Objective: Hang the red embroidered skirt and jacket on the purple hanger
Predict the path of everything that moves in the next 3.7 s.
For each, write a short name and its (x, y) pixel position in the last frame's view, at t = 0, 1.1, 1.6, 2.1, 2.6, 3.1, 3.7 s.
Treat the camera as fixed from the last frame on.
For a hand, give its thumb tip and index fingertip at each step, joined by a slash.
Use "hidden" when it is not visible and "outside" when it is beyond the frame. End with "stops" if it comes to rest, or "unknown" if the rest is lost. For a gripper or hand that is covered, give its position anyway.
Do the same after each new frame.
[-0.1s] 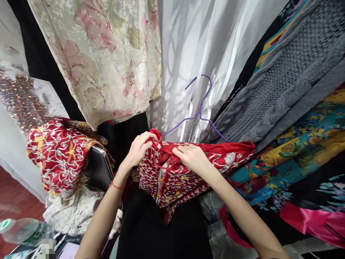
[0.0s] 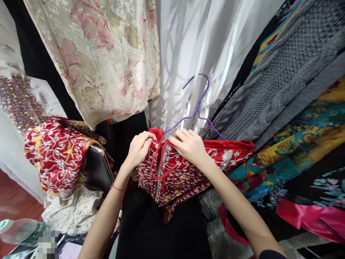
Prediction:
red embroidered skirt: (182, 173) (180, 161) (176, 160) (177, 163) (179, 162) (180, 164) (181, 166)
left hand: (150, 139)/(154, 142) (162, 151)/(152, 150) (158, 158)/(155, 158) (158, 163)/(158, 164) (158, 160)/(158, 161) (158, 156)/(158, 157) (158, 155)/(157, 155)
right hand: (171, 142)/(170, 142) (153, 128)/(159, 130) (151, 128)/(158, 131) stops

